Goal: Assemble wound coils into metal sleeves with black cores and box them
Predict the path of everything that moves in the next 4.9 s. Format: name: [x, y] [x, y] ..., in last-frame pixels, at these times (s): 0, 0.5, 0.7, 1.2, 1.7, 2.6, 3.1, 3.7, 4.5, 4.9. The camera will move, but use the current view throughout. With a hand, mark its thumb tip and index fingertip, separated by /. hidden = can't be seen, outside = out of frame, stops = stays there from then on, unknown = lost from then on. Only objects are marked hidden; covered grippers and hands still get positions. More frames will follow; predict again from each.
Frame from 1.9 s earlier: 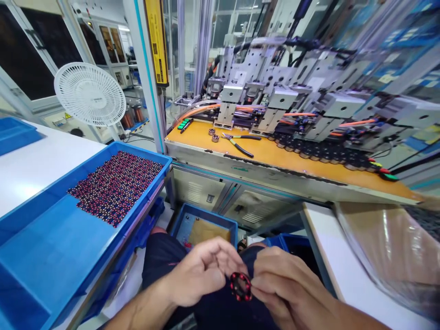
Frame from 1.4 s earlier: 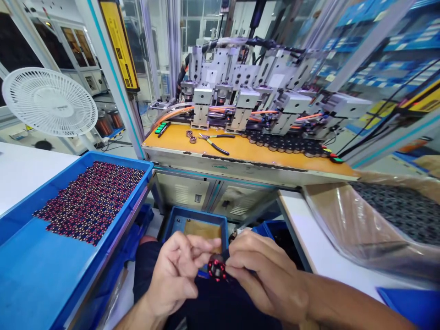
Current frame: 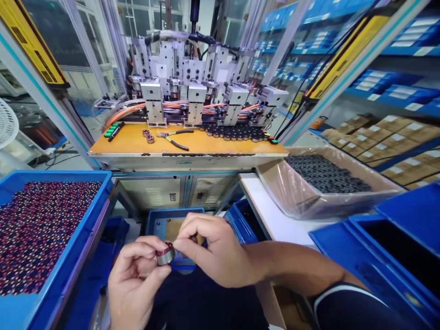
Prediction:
red-wound stator coil: [165, 254] [163, 251] [167, 251] [174, 242] [176, 245] [172, 249] [157, 245] [141, 239] [151, 244] [152, 244]
green and black cutting pliers: [171, 138] [171, 138] [171, 138] [171, 138] [171, 138] [171, 138] [171, 138] [202, 194] [186, 262] [186, 262]
left hand: [167, 261]/[151, 257] [164, 261]/[152, 255] [158, 256]/[153, 247] [174, 259]/[165, 238] [176, 254]/[177, 242] [167, 257]/[176, 251] unknown
right hand: [174, 241]/[182, 254] [171, 267]/[172, 256] [170, 272]/[165, 254] [183, 248]/[182, 239] [184, 250]/[184, 253] [181, 244]/[184, 250] [164, 140]/[165, 129] [206, 206]/[195, 193] [198, 286]/[170, 249] [197, 284]/[171, 255]

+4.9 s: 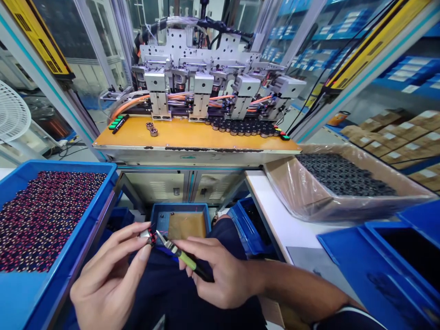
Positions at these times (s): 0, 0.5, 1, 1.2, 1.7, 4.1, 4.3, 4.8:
red-wound stator coil: [148, 237] [148, 239] [152, 244] [152, 247] [151, 248] outside hidden hidden
green and black cutting pliers: [182, 256] [192, 250] [187, 264] [185, 266] [184, 265] [177, 131] [173, 128] [173, 128]
left hand: [144, 250]/[148, 243] [146, 251]/[139, 250] [143, 260]/[125, 261] [142, 263]/[126, 264] [140, 266]/[122, 268] outside outside [155, 126]/[148, 122]
right hand: [192, 278]/[166, 248] [203, 283]/[179, 263] [205, 308]/[176, 282] [201, 312]/[178, 294] [202, 307]/[182, 296] [174, 133]/[177, 138] [171, 135]/[177, 133] [173, 130]/[177, 126]

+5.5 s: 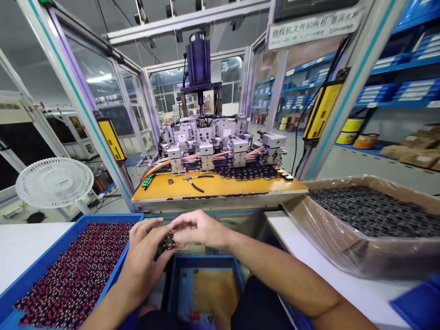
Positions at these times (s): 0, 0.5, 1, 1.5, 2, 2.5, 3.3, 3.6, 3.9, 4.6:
copper-wound stator coil: [168, 241] [176, 260] [178, 272] [183, 285] [176, 288] [175, 288] [176, 289] [183, 288] [182, 290] [190, 302]
left hand: [169, 240]/[172, 229] [179, 266]/[164, 257] [177, 281]/[164, 255] [189, 292]/[176, 259] [179, 289]/[165, 262] [175, 289]/[165, 265] [180, 288]/[164, 264] [186, 289]/[170, 267] [183, 292]/[176, 279] [186, 309]/[184, 284]
right hand: [168, 234]/[165, 231] [176, 265]/[172, 258] [196, 250]/[196, 235] [191, 294]/[191, 298] [207, 284]/[208, 292] [210, 301]/[211, 304] [185, 275]/[194, 282] [180, 282]/[191, 282] [189, 284]/[199, 288] [199, 298]/[208, 291]

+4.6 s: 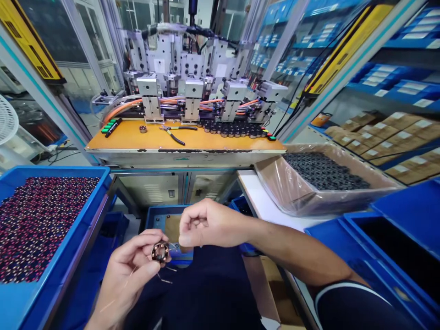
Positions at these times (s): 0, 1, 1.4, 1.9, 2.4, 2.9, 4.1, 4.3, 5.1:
copper-wound stator coil: [161, 252] [163, 261] [165, 257] [164, 260] [160, 261] [159, 265] [161, 265] [163, 260] [160, 248]
left hand: [157, 262]/[155, 239] [161, 271]/[161, 250] [160, 267]/[159, 249] [160, 267]/[160, 250] [159, 275]/[159, 244] [157, 283]/[157, 254] [164, 279]/[164, 255] [164, 275]/[163, 237] [159, 259]/[156, 245]
right hand: [173, 256]/[183, 243] [157, 241]/[166, 240] [167, 252]/[172, 251] [173, 248]/[172, 256] [170, 255]/[170, 260] [169, 262]/[169, 265] [171, 266]/[170, 263] [174, 259]/[173, 259] [173, 251]/[172, 253]

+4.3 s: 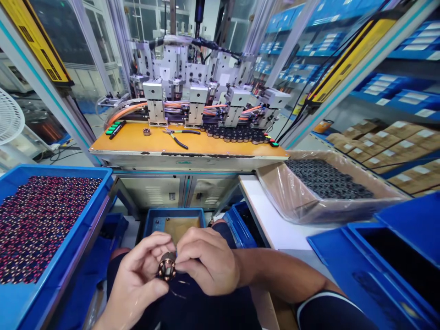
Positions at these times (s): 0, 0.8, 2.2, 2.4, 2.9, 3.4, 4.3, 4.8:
copper-wound stator coil: [167, 267] [164, 254] [162, 272] [168, 272] [161, 265] [170, 271] [160, 266] [158, 255]
left hand: [167, 282]/[166, 243] [162, 265]/[159, 251] [140, 308]/[141, 268] [163, 271]/[170, 270] [145, 307]/[135, 275] [160, 277]/[178, 266] [130, 285]/[150, 252] [162, 270]/[155, 254]
right hand: [178, 267]/[176, 267] [177, 258]/[176, 260] [177, 263]/[177, 272] [183, 267]/[179, 271] [177, 255]/[176, 261] [179, 272]/[172, 277] [172, 256]/[171, 266] [176, 248]/[172, 261]

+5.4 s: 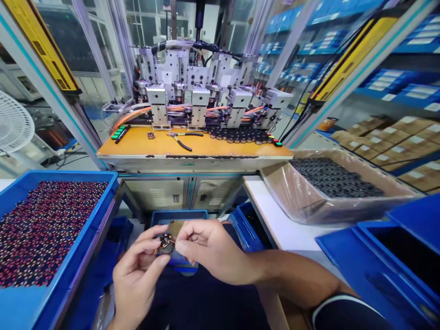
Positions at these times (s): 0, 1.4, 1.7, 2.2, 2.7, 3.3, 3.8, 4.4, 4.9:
green and black cutting pliers: [179, 138] [179, 138] [179, 138] [179, 138] [179, 138] [179, 138] [176, 135] [204, 220] [189, 260]
copper-wound stator coil: [166, 245] [180, 241] [181, 242] [172, 237] [179, 248] [176, 246] [143, 242] [146, 236] [154, 238]
left hand: [166, 253]/[158, 246] [177, 249]/[176, 233] [177, 251]/[179, 238] [170, 248]/[174, 238] [173, 258]/[179, 248] [172, 260]/[182, 253] [143, 254]/[146, 248] [146, 247]/[146, 239] [153, 249]/[155, 240]
right hand: [170, 248]/[180, 250] [188, 257]/[186, 240] [190, 246]/[190, 250] [216, 216]/[214, 217] [189, 245]/[192, 235] [183, 234]/[189, 240] [171, 145]/[176, 137] [208, 231]/[193, 212] [205, 290]/[174, 250]

